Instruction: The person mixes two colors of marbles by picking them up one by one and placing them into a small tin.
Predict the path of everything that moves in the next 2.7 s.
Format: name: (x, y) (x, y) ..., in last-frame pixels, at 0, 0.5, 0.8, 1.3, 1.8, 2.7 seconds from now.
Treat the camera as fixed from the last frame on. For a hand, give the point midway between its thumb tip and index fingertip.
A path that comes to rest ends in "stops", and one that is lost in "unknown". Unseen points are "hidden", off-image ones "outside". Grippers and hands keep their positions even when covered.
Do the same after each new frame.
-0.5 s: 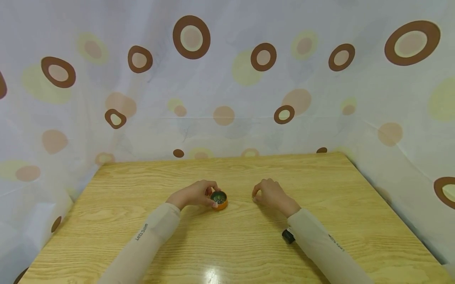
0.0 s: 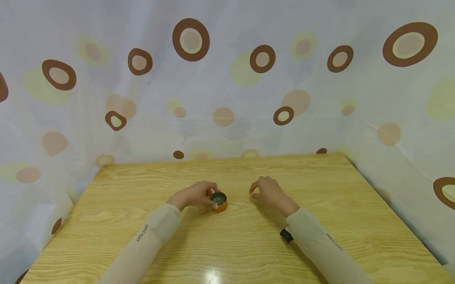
small yellowish glass marble: (251, 194) (245, 193) (242, 192) (238, 192) (229, 194) (222, 196)
right hand: (255, 193) (250, 192) (247, 192) (242, 192) (234, 192) (227, 195)

